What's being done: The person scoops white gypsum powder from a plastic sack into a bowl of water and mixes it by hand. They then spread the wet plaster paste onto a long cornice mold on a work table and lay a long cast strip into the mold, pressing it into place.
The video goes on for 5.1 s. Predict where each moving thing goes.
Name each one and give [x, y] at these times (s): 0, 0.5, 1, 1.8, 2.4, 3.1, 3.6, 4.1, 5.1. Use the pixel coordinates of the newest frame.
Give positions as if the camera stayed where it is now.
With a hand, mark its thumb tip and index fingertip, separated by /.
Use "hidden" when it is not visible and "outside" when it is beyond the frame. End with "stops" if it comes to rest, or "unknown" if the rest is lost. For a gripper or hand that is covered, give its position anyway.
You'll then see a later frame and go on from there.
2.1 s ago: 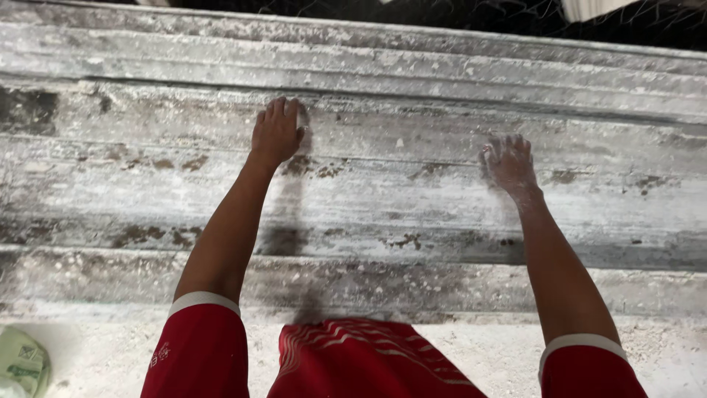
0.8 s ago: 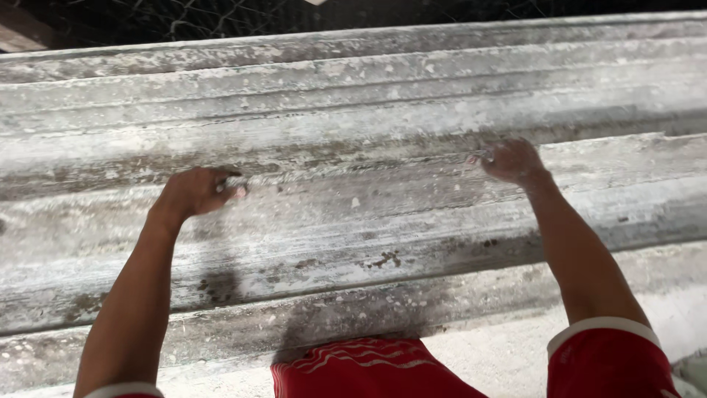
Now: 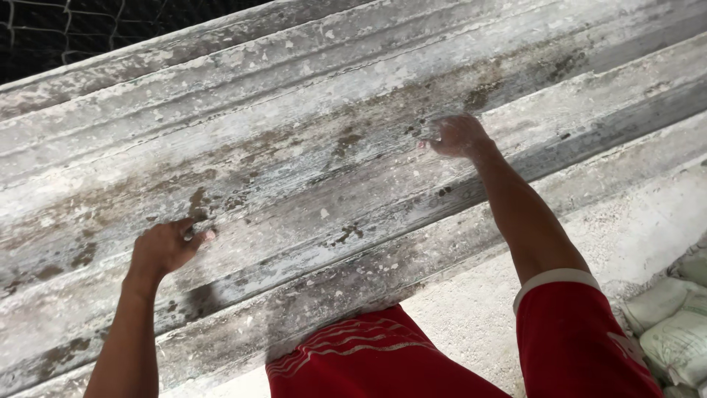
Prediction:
long gray plaster-stained cornice mold: [342, 205] [33, 323] stops
long gray plaster-stained cornice mold: [370, 276] [370, 276] [370, 276] [370, 276] [370, 276] [153, 367] [168, 373] [168, 379] [160, 368]
left hand: [209, 233]/[199, 219] [209, 231]/[189, 215] outside outside outside outside outside outside outside
right hand: [427, 143]/[433, 123] [398, 145]/[401, 121] [194, 265]/[191, 259] [120, 215]/[135, 197] [83, 222]/[99, 199] outside [11, 334]/[25, 315] [5, 341]/[18, 325] outside

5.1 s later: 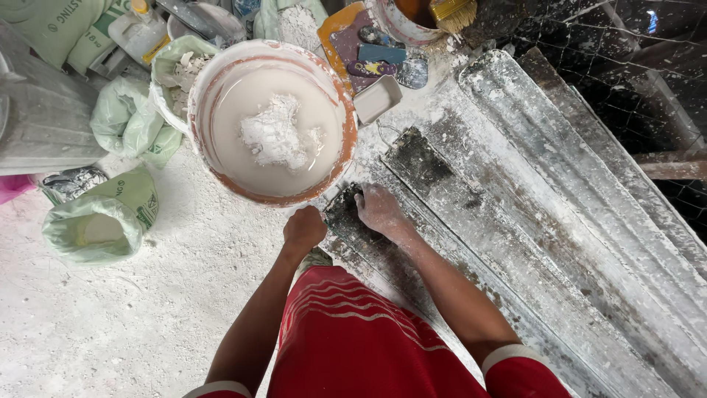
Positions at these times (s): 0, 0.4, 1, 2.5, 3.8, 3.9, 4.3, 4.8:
long gray plaster-stained cornice mold: [563, 304] [563, 304] [563, 304] [563, 304] [546, 311] [546, 314] [545, 316] [538, 309]
long gray plaster-stained cornice mold: [481, 348] [471, 346] [467, 347] [462, 338] [442, 345] stops
left hand: [317, 224]/[314, 222] [314, 225]/[311, 224] [328, 217]/[331, 226] [313, 222]/[310, 223] [406, 168]/[374, 174] [407, 167]/[374, 174] [414, 166]/[373, 170] [373, 171]/[368, 174]
right hand: [357, 196]/[364, 187] [356, 199]/[362, 197] [362, 188]/[372, 189] [356, 192]/[362, 192] [418, 150]/[423, 151] [416, 150]/[422, 150] [412, 150]/[419, 153] [403, 137]/[400, 136]

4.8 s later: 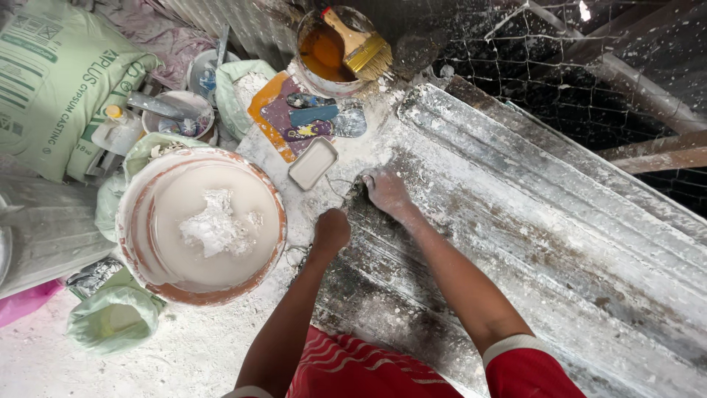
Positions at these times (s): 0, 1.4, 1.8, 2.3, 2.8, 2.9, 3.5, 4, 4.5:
long gray plaster-stained cornice mold: [552, 326] [560, 330] [557, 330] [552, 332] [551, 325] [545, 312] [545, 312] [564, 318] [566, 325]
left hand: [345, 217]/[343, 220] [355, 216]/[352, 219] [369, 211]/[344, 213] [367, 214]/[342, 212] [356, 204]/[355, 208] [353, 200]/[354, 203] [497, 258]/[496, 232] [514, 271]/[503, 255] [510, 270]/[500, 259]
right hand: [366, 177]/[366, 175] [373, 174]/[379, 173] [371, 173]/[382, 173] [369, 176]/[377, 177] [377, 187]/[377, 174] [406, 197]/[406, 183] [589, 310]/[600, 298] [590, 303]/[595, 286] [591, 307]/[597, 298]

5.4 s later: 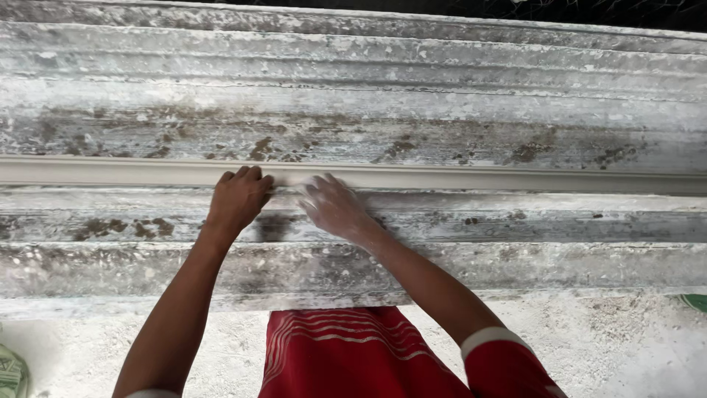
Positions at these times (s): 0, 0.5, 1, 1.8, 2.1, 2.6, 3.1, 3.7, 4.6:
long gray plaster-stained cornice mold: [381, 203] [400, 223] [411, 189] [402, 115] [401, 115] [399, 68] stops
left hand: [270, 194]/[268, 186] [260, 218]/[259, 214] [253, 174]/[247, 172] [277, 82]/[271, 74] [278, 73]/[274, 69] [291, 76]/[285, 51] [343, 206]/[345, 191] [268, 245]/[263, 227] [126, 298]/[120, 282]
right hand: [308, 199]/[311, 187] [569, 220]/[583, 222] [642, 176]/[640, 179] [574, 83]/[587, 95] [569, 94]/[568, 101] [488, 147]/[477, 150] [381, 209]/[385, 201] [353, 246]/[356, 230] [197, 207]/[201, 202]

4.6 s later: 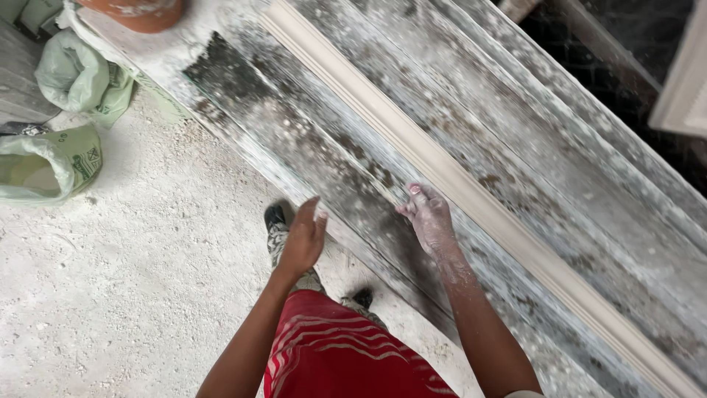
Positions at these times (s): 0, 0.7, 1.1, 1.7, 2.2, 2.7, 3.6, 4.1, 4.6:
long gray plaster-stained cornice mold: [414, 271] [390, 254] [396, 257] [393, 255] [387, 246] [386, 240] [374, 234] [371, 229] [368, 227]
left hand: [324, 213]/[317, 195] [226, 117]/[216, 117] [228, 110]/[231, 119] [238, 79]/[229, 97] [221, 117]/[222, 123] [219, 121]/[220, 124] [222, 118]/[224, 121] [241, 97]/[228, 111] [240, 106]/[222, 116]
right hand: [415, 189]/[405, 184] [269, 91]/[273, 82] [279, 101]/[291, 104] [283, 109]/[295, 110] [252, 79]/[261, 80] [251, 89]/[267, 91] [258, 79]/[264, 77] [264, 92]/[282, 92] [260, 89]/[279, 91]

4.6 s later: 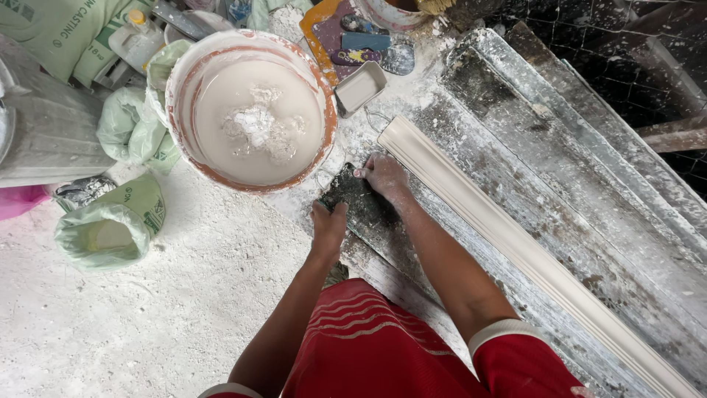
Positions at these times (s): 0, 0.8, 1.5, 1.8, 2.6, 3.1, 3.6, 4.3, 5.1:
long gray plaster-stained cornice mold: [458, 304] [451, 307] [466, 330] [512, 357] [538, 381] [523, 371] [511, 364] [495, 352] [507, 360]
left hand: [343, 204]/[317, 205] [309, 213]/[308, 208] [330, 210]/[319, 219] [422, 256]/[417, 250] [507, 330]/[499, 321] [508, 333]/[500, 323] [510, 330]/[508, 326] [500, 325]/[504, 324] [498, 325]/[504, 324]
right hand: [353, 174]/[369, 172] [345, 183]/[355, 178] [368, 189]/[369, 179] [478, 284]/[484, 277] [556, 363]/[556, 365] [559, 369]/[558, 371] [552, 367]/[552, 363] [558, 367]/[548, 360] [593, 395]/[586, 386]

